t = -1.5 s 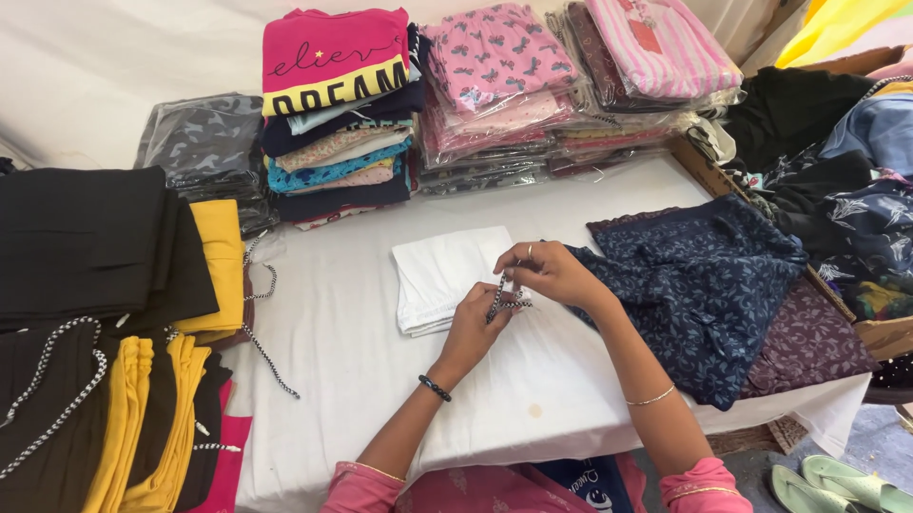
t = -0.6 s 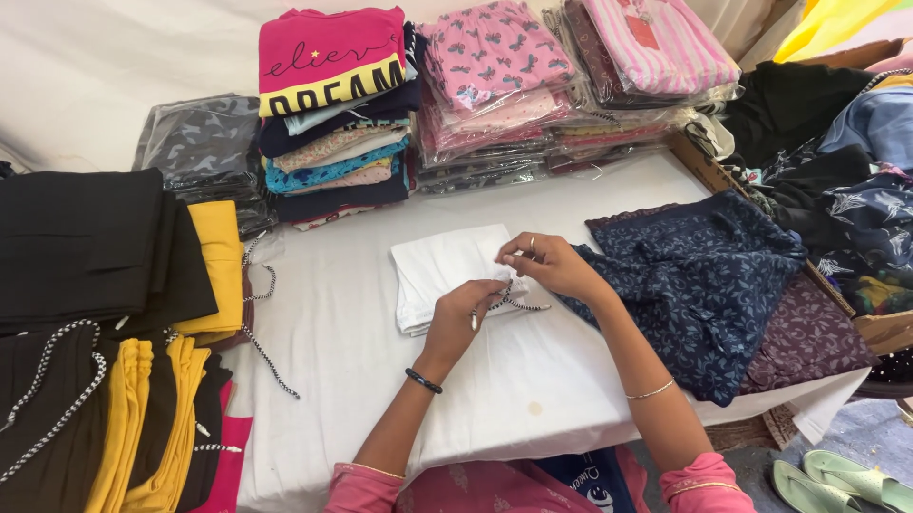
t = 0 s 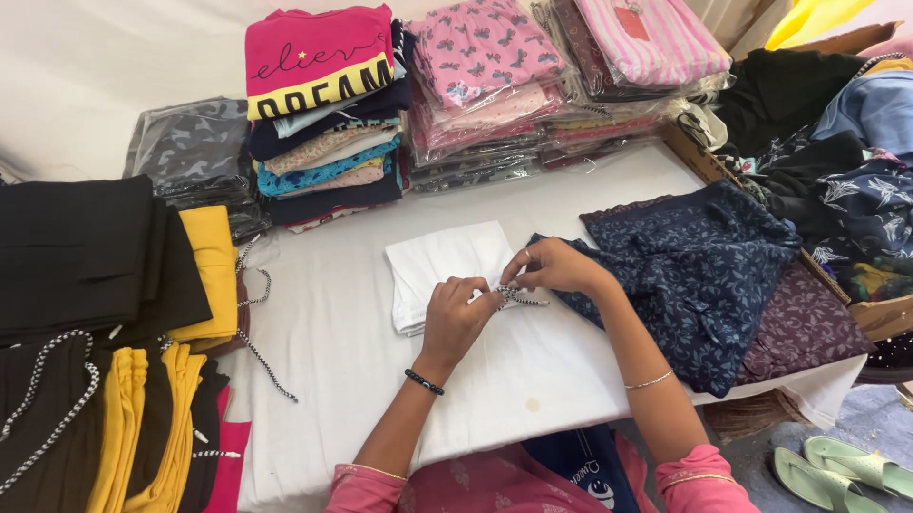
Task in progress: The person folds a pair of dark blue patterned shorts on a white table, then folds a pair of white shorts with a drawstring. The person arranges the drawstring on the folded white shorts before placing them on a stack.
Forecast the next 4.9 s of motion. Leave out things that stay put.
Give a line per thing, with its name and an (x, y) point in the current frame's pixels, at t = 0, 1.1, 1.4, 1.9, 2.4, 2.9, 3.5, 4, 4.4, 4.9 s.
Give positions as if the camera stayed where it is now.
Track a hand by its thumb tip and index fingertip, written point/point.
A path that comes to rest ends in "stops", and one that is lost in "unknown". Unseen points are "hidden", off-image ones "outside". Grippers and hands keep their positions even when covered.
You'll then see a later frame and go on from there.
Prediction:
left hand: (497, 303)/(497, 300) (506, 326)/(510, 309) (511, 326)/(507, 309) (504, 305)/(508, 290) (515, 312)/(519, 300) (525, 324)/(531, 316) (521, 327)/(527, 318) (529, 340)/(541, 323) (530, 332)/(535, 319) (521, 323)/(532, 311)

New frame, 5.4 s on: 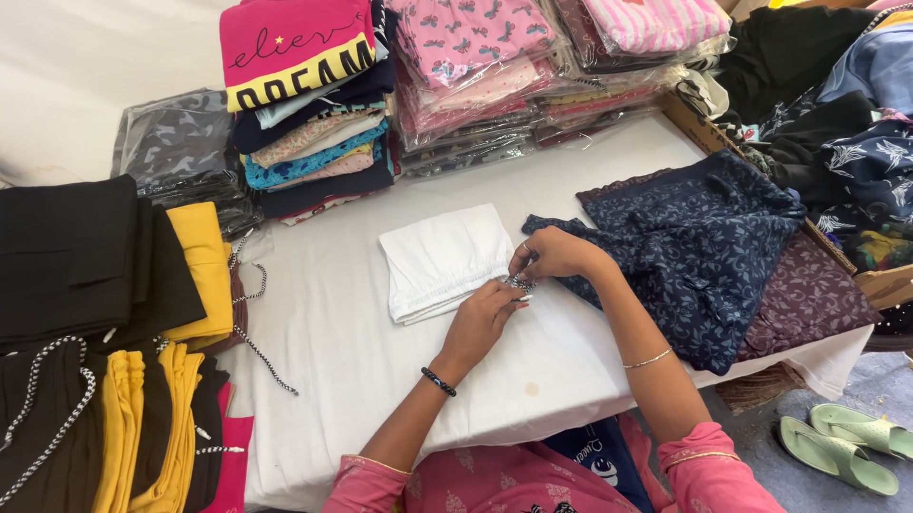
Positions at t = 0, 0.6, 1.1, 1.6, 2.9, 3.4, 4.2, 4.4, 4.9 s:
white drawstring shorts: (445, 259) (444, 253) (444, 259) (454, 262) (457, 282) (358, 102) (309, 41) stops
left hand: (519, 306)/(524, 294) (465, 278)/(460, 286) (467, 301)/(455, 312) (405, 316)/(417, 290) (364, 265)/(387, 255) (250, 95)/(249, 73) (354, 297)/(357, 287) (372, 322)/(371, 308) (489, 318)/(501, 322)
right hand: (524, 277)/(513, 271) (529, 261)/(521, 252) (538, 252)/(531, 248) (527, 267)/(497, 265) (497, 203)/(483, 217) (394, 71)/(387, 35) (567, 162)/(560, 151) (633, 248)/(635, 217) (693, 249)/(694, 227)

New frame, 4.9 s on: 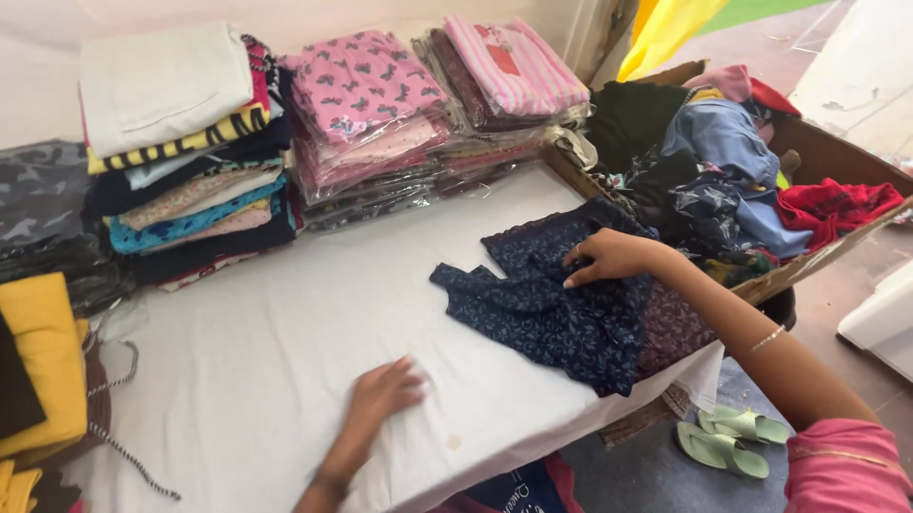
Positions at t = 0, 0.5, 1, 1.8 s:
dark blue patterned shorts: (564, 302) (607, 288) (606, 288) (602, 276)
left hand: (399, 367)/(410, 369) (524, 262)/(517, 274) (529, 250)/(527, 259) (585, 282)/(571, 246)
right hand: (568, 283)/(567, 263) (668, 288)/(674, 303) (612, 255)/(623, 258) (711, 185)/(721, 183)

